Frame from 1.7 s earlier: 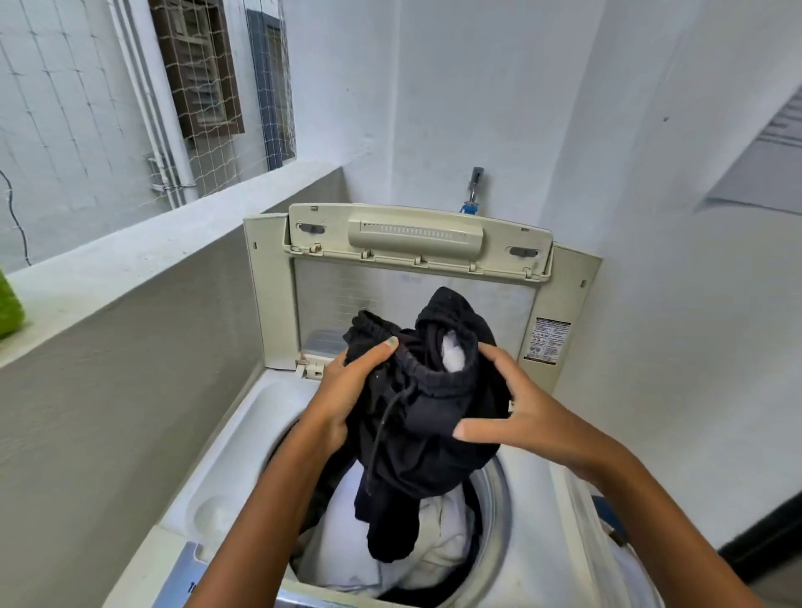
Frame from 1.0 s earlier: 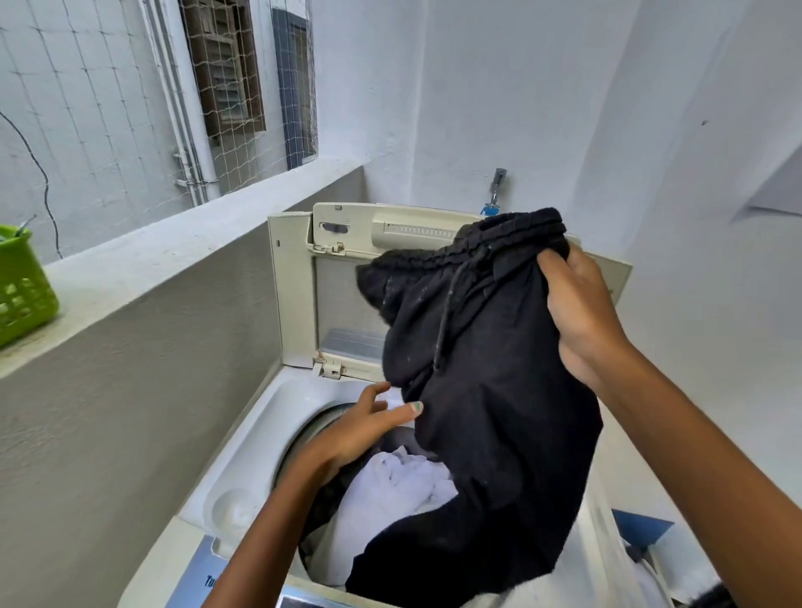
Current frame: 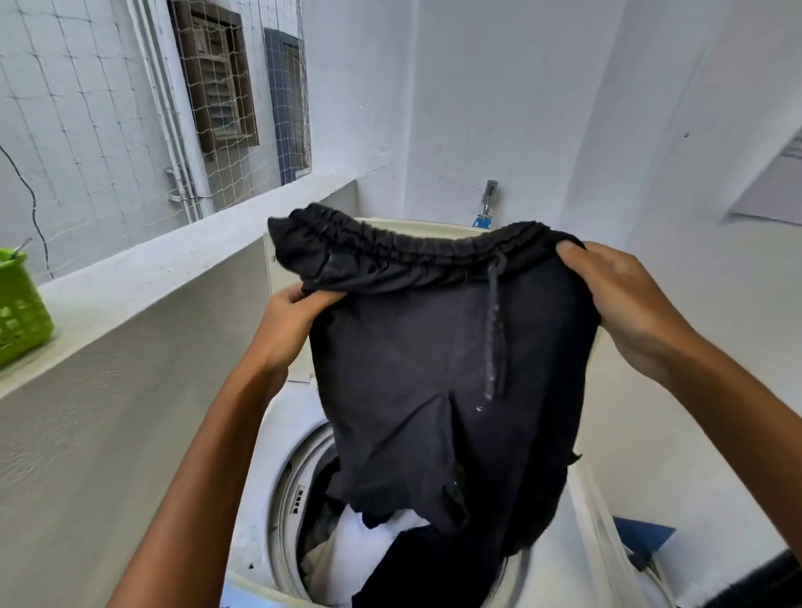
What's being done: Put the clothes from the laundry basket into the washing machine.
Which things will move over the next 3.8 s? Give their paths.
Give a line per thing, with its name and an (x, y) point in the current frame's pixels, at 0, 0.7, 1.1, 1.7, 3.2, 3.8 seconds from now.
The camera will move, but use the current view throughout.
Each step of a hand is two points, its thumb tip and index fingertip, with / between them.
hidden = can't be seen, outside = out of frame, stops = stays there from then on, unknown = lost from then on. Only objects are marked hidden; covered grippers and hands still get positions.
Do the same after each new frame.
black drawstring pants: (445, 382) hidden hidden (431, 484) (432, 543) (432, 543)

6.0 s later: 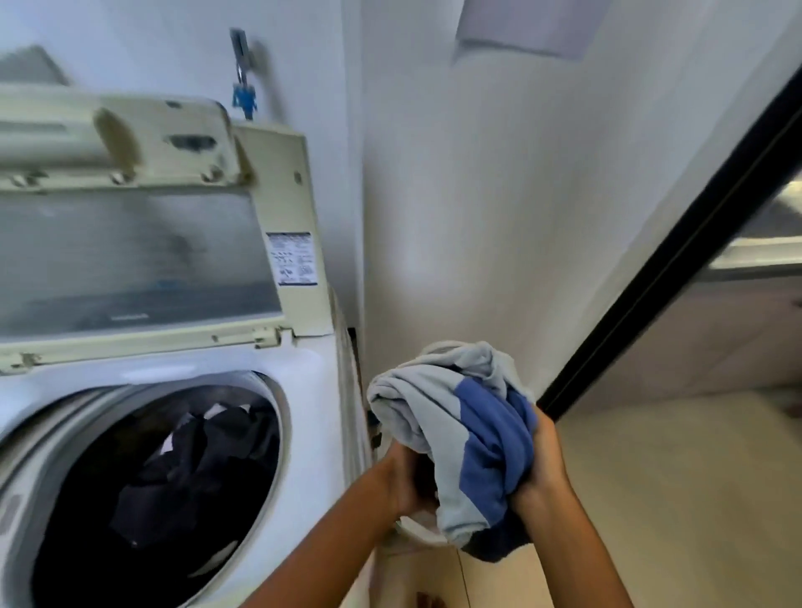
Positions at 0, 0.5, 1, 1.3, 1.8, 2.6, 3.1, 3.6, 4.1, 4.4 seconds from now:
grey and blue shirt: hidden hidden (106, 352) (65, 387) (140, 327) (95, 391) (81, 368) (0, 394) (92, 416) (125, 408)

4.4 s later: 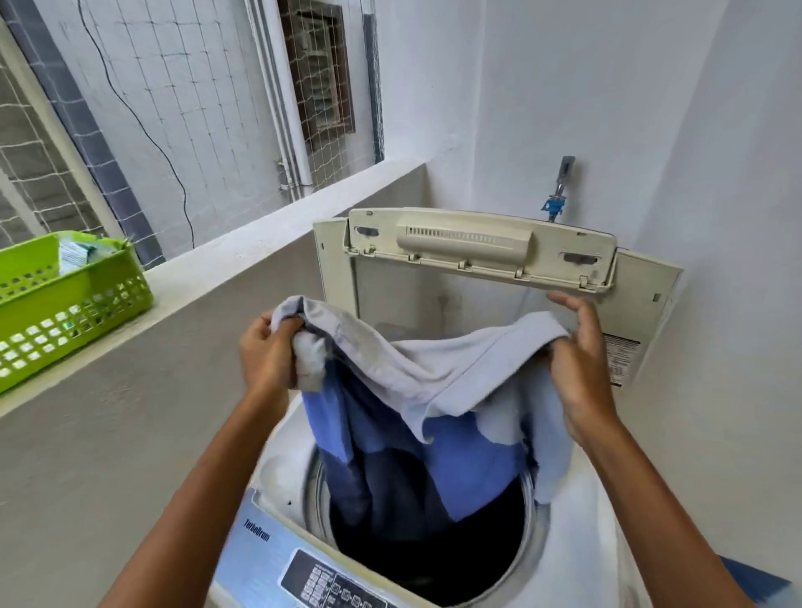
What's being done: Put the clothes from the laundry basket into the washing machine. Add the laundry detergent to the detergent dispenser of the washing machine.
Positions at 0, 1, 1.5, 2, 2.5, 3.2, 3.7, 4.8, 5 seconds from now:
grey and blue shirt: (420, 420) (429, 482) stops
left hand: (297, 318)/(297, 315) (383, 502)/(388, 508) (377, 493)/(379, 501) stops
right hand: (546, 327)/(545, 292) (464, 524)/(467, 540) (448, 406)/(450, 422) (450, 395)/(447, 409) (452, 396)/(442, 405) (451, 397)/(448, 406) (451, 391)/(449, 397) (441, 412)/(442, 423) (440, 413)/(440, 422)

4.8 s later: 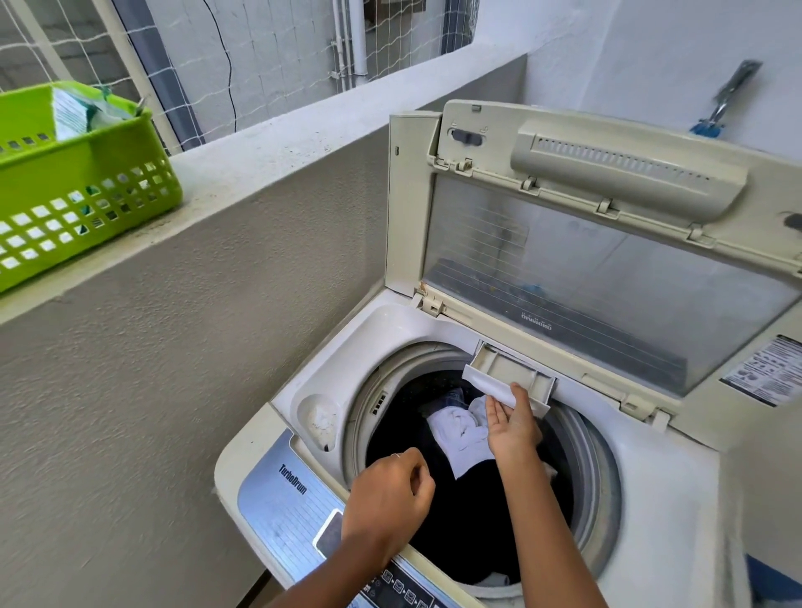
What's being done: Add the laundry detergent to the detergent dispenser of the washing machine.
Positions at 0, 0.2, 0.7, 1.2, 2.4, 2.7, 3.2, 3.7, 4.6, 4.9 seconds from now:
metal spoon: (140, 107) (140, 107) hidden hidden (141, 97) (130, 101) (152, 94) (169, 90) (134, 107) (150, 108)
left hand: (429, 463)/(426, 475) (428, 463)/(427, 473) (424, 464)/(416, 470) (281, 393)/(322, 392) (103, 155)/(41, 114) (115, 167)/(66, 136) (112, 168)/(75, 149) (115, 166)/(48, 111) (122, 171)/(37, 94) (124, 174)/(40, 97)
right hand: (506, 380)/(504, 391) (506, 381)/(503, 391) (474, 418)/(461, 423) (331, 307)/(315, 311) (120, 48)/(121, 69) (106, 62)/(100, 91) (166, 51)/(135, 56) (201, 38)/(172, 48) (122, 81)/(102, 97) (147, 73)/(125, 85)

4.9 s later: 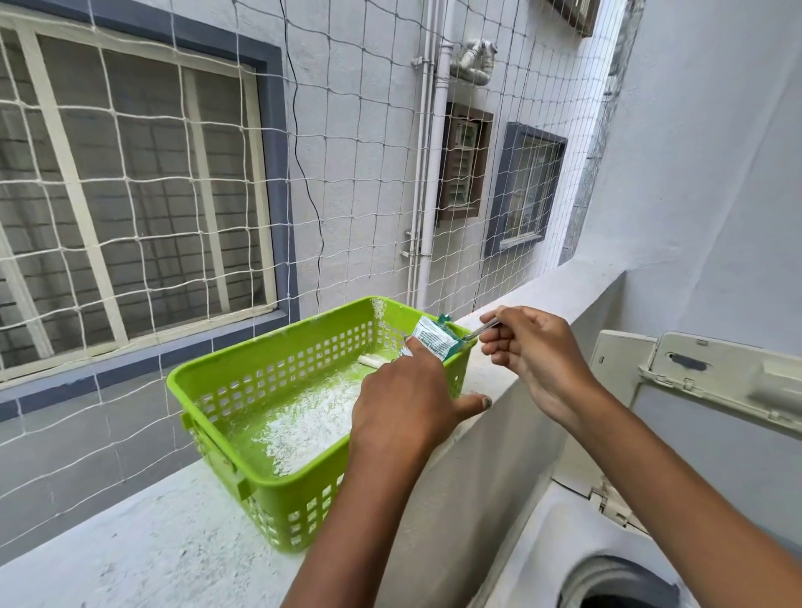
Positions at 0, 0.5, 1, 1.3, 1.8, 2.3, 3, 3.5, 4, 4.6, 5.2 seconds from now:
metal spoon: (476, 332) (500, 327) (533, 325) (607, 358) (785, 504) outside outside outside (739, 512) (517, 328) (502, 320)
left hand: (486, 391)/(410, 322) (485, 390)/(409, 320) (494, 379)/(418, 297) (578, 377)/(528, 285) (681, 551)/(655, 484) outside/(652, 588) outside outside (654, 537)/(653, 500) (456, 379)/(385, 320) (476, 411)/(404, 388)
right hand: (496, 313)/(482, 321) (547, 308)/(538, 312) (592, 312)/(584, 315) (681, 354)/(670, 352) outside outside outside outside outside (583, 318)/(573, 322) (555, 293)/(546, 299)

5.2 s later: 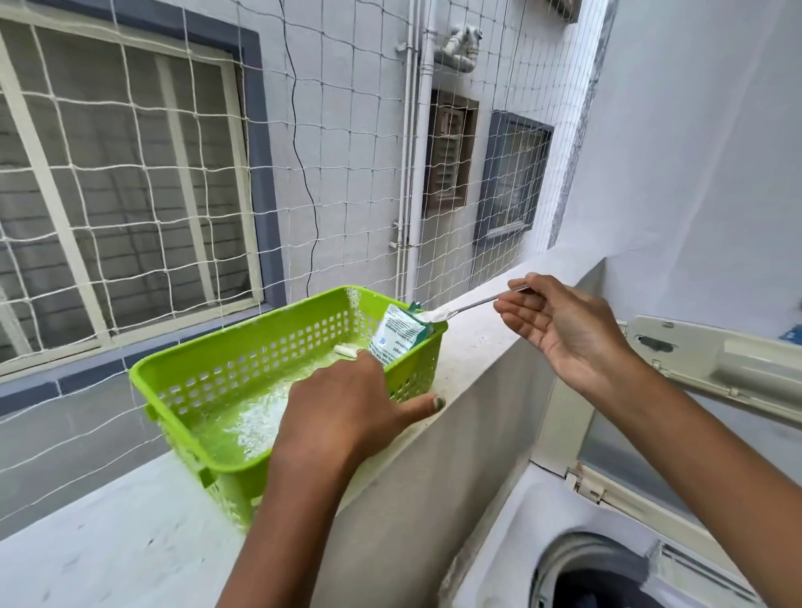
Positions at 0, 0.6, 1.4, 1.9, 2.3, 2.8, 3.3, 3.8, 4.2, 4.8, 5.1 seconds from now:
metal spoon: (470, 306) (441, 308) (463, 307) (473, 309) (524, 313) (691, 414) (773, 585) outside outside outside hidden
left hand: (443, 395)/(375, 375) (458, 404)/(399, 387) (456, 409)/(398, 371) (458, 404)/(386, 328) (468, 368)/(414, 278) (634, 438)/(613, 381) (669, 607)/(653, 565) outside/(652, 596) outside/(643, 600) outside/(650, 597) (667, 604)/(653, 563)
right hand: (521, 278)/(511, 285) (452, 281)/(436, 300) (496, 279)/(482, 287) (523, 287)/(513, 291) (584, 299)/(571, 302) (790, 422)/(768, 421) outside outside outside outside unknown

